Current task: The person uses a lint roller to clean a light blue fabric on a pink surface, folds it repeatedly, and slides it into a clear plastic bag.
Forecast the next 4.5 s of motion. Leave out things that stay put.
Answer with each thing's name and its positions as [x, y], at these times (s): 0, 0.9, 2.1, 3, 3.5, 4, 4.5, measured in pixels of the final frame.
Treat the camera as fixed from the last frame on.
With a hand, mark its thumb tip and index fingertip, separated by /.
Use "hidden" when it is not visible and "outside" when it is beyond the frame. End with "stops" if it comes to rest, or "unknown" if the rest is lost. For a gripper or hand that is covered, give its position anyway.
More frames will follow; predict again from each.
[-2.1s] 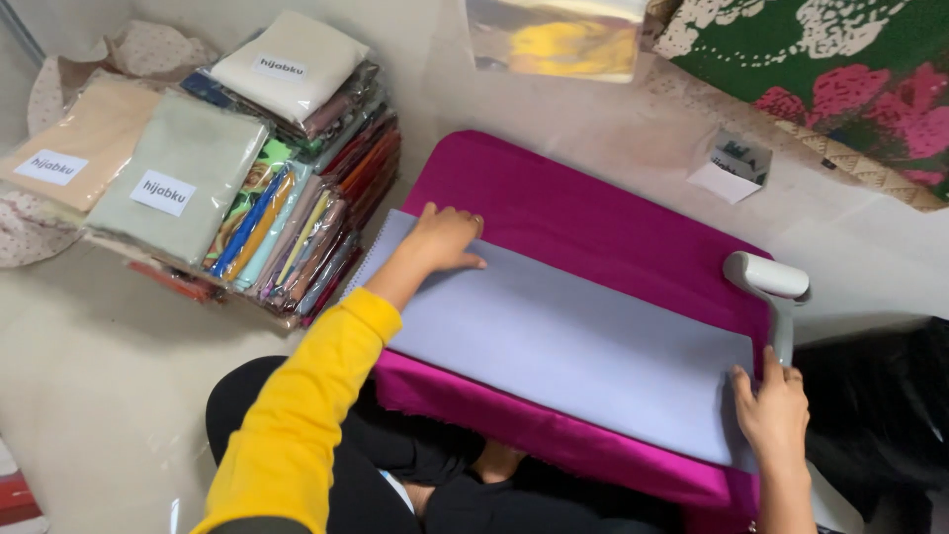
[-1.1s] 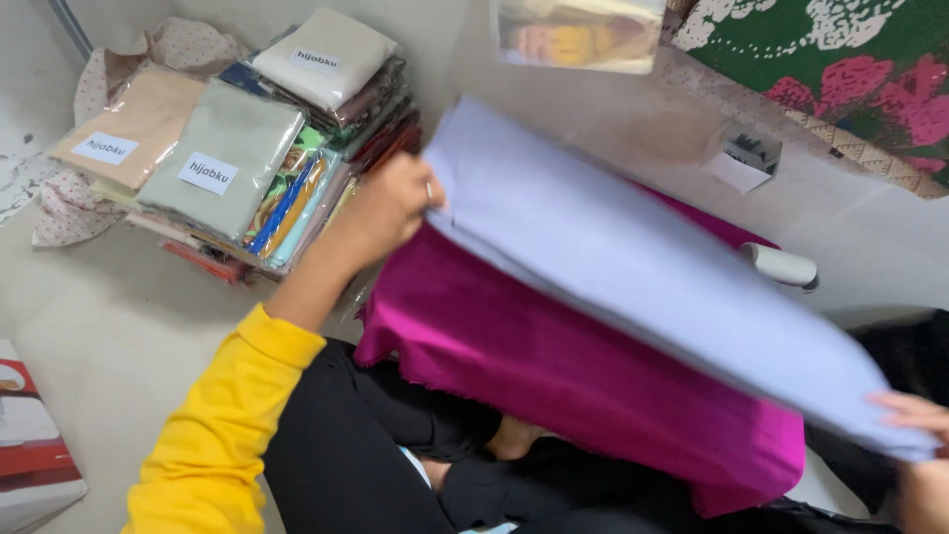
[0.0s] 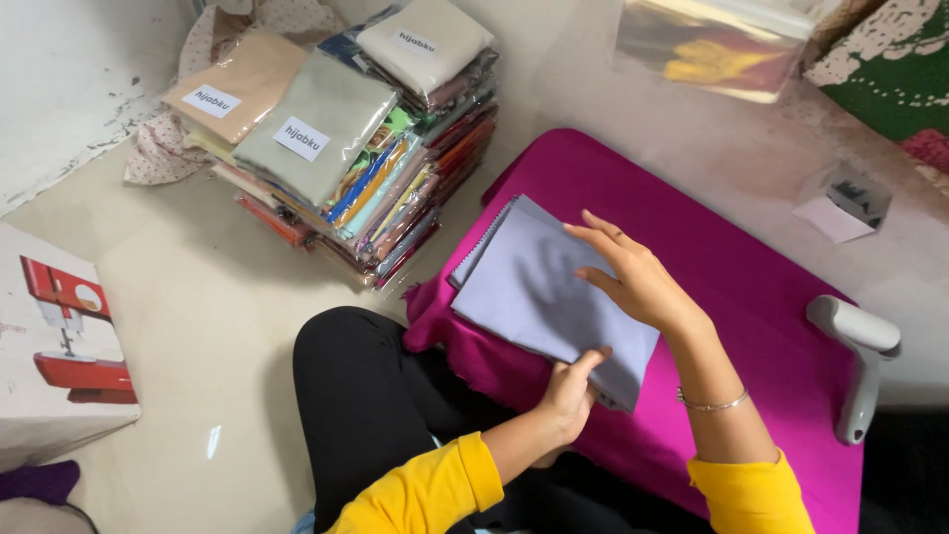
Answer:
light blue fabric: [552, 297] [556, 295] [667, 312] [644, 325] [640, 340] stops
white and gray lint roller: [862, 347] [862, 347] [862, 347] [862, 347] [862, 347] [873, 331] [702, 335]
left hand: [609, 350]/[606, 342] [502, 283]/[487, 277] [581, 277]/[590, 264] [581, 367]/[577, 372] [569, 443]/[603, 407] [603, 398]/[648, 407] [585, 245]/[602, 238]
right hand: [580, 275]/[566, 230] [612, 276]/[620, 274] [751, 302]/[760, 294] [697, 434]/[694, 433] [753, 421]/[739, 400] [878, 385]/[904, 354] [738, 405]/[741, 348]

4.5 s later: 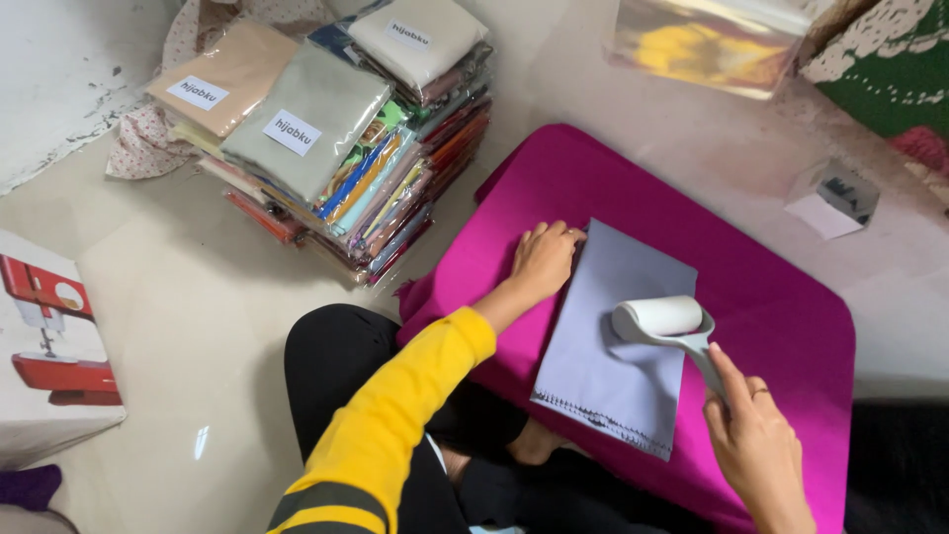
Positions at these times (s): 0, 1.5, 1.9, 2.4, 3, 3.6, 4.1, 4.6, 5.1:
light blue fabric: [617, 338] [630, 331] [629, 328] [661, 315] stops
white and gray lint roller: [678, 334] [682, 339] [680, 340] [684, 336] [661, 241] [688, 406] [699, 295] [700, 294] [712, 420]
left hand: [566, 245]/[583, 238] [602, 235]/[625, 218] [593, 215]/[618, 216] [615, 285]/[611, 235] [596, 400]/[594, 371] [567, 358]/[557, 360] [566, 366]/[555, 354] [563, 363]/[552, 357] [568, 363]/[554, 367]
right hand: [712, 402]/[715, 346] [707, 414]/[711, 360] [704, 415]/[708, 359] [702, 412]/[709, 358] [664, 291]/[672, 253] [684, 490]/[708, 438] [685, 351]/[705, 317] [691, 355]/[708, 315] [702, 502]/[731, 454]

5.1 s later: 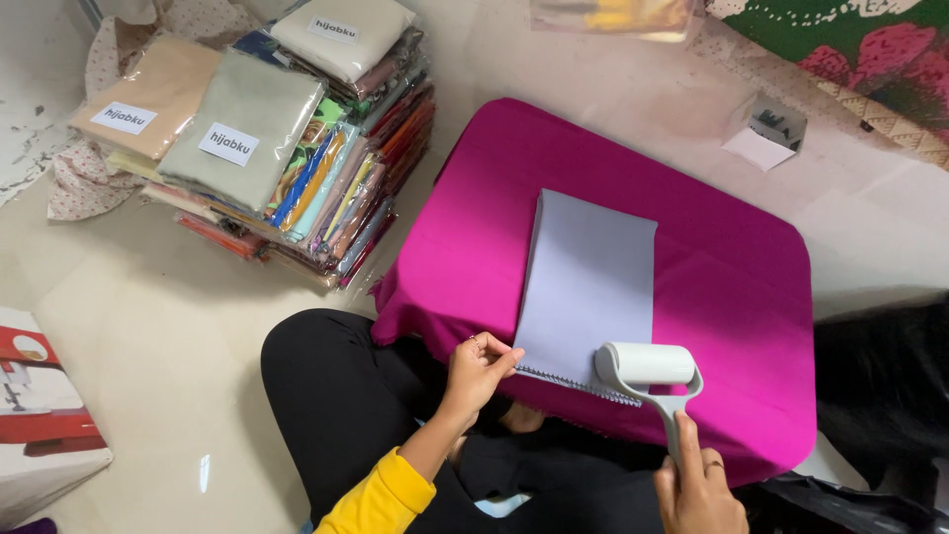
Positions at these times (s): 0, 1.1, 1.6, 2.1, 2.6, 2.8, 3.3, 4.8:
light blue fabric: [587, 294] [587, 294] [587, 294] [587, 294] [587, 294] [587, 294] [589, 310] [596, 275]
white and gray lint roller: [657, 386] [560, 219] [612, 369] [600, 339] [599, 336] [653, 379] [753, 336] [764, 368]
left hand: [521, 351]/[509, 357] [516, 355]/[507, 344] [518, 356]/[511, 356] [513, 357]/[514, 357] [510, 361]/[526, 349] [532, 394]/[536, 342] [530, 383]/[546, 355] [547, 240]/[537, 236]
right hand: [667, 464]/[686, 413] [570, 269]/[574, 231] [629, 448]/[636, 396] [623, 411]/[625, 361] [619, 413]/[624, 361] [696, 459]/[698, 406] [734, 391]/[777, 358] [655, 266]/[658, 282]

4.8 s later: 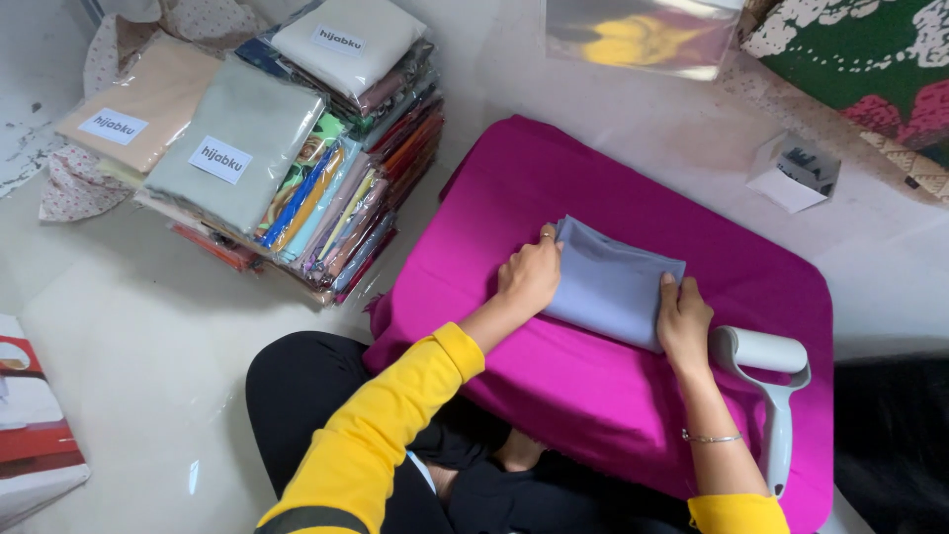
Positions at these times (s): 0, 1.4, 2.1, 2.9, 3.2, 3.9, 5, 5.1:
left hand: [560, 246]/[550, 241] [581, 270]/[552, 218] [391, 276]/[386, 264] [450, 163]/[453, 145] [650, 16]/outside unknown
right hand: [669, 278]/[671, 294] [605, 286]/[615, 253] [617, 293]/[631, 258] [623, 298]/[638, 264] [619, 300]/[635, 264] [609, 307]/[626, 270] [611, 422]/[591, 393] [627, 423]/[619, 405]

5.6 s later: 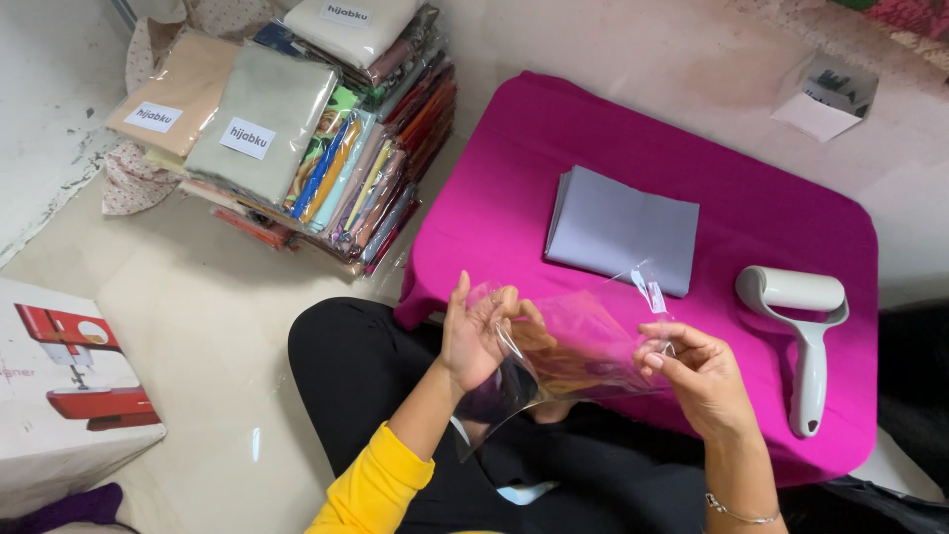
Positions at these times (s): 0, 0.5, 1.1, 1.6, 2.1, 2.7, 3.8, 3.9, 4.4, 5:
light blue fabric: [623, 230] [623, 230] [623, 230] [615, 244] [620, 259] [666, 358] [658, 354] [662, 354] [661, 356] [656, 343]
clear plastic bag: [556, 353] [584, 356] [539, 396] [616, 49] [534, 146] [554, 198] [559, 206] [563, 207] [602, 205] [594, 206]
left hand: [458, 273]/[495, 321] [453, 272]/[513, 286] [595, 328]/[601, 315] [632, 44]/[644, 25] [570, 179]/[588, 173] [597, 310]/[592, 267] [581, 289]/[594, 264] [617, 307]/[603, 263] [642, 317]/[649, 265] [611, 268]/[623, 268]
right hand: [649, 358]/[648, 338] [659, 349]/[659, 335] [647, 349]/[634, 337] [633, 225]/[640, 197] [629, 235]/[639, 215] [712, 346]/[722, 339] [673, 363]/[698, 319] [675, 351]/[717, 298] [694, 376]/[696, 336] [653, 403]/[667, 366]

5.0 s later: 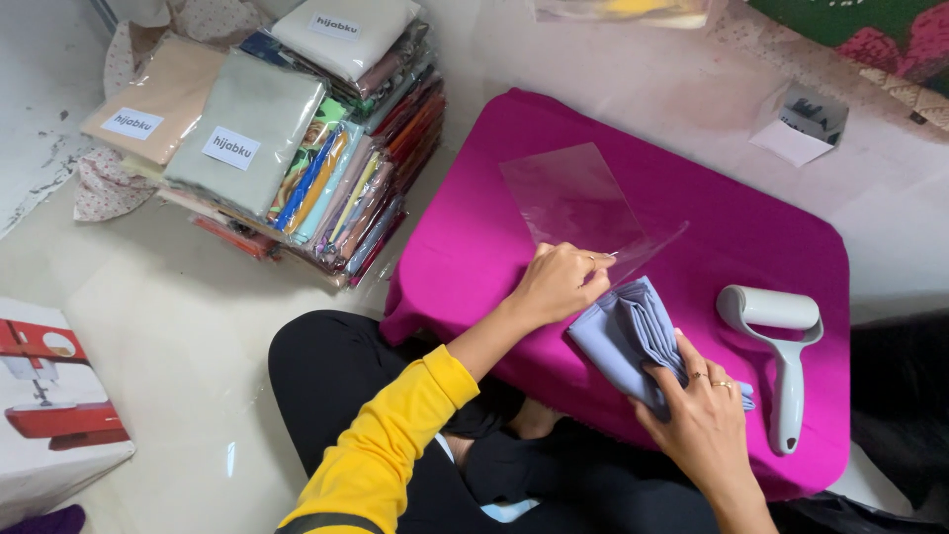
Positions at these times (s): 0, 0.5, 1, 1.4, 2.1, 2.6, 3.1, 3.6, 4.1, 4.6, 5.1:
light blue fabric: [644, 347] [720, 385] [663, 372] [658, 370] [630, 331] [627, 338] [635, 338] [633, 342] [645, 343] [640, 331] [626, 326]
clear plastic bag: [584, 212] [591, 233] [601, 236] [593, 246] [569, 245] [597, 246] [595, 241] [594, 251] [597, 254] [586, 252] [563, 242]
left hand: [601, 272]/[612, 273] [594, 310]/[619, 277] [601, 319]/[635, 296] [611, 332]/[650, 307] [595, 346]/[632, 320] [600, 357]/[628, 325] [613, 344]/[636, 326] [606, 332]/[636, 318] [612, 331]/[622, 323] [598, 342]/[625, 323] [636, 306]/[657, 279]
right hand: [641, 406]/[654, 369] [741, 422]/[737, 404] [679, 395]/[683, 379] [667, 390]/[671, 373] [638, 343]/[645, 326] [647, 335]/[648, 326] [618, 330]/[631, 276] [674, 361]/[690, 340] [708, 378]/[719, 369] [706, 355]/[702, 340] [667, 352]/[672, 334]

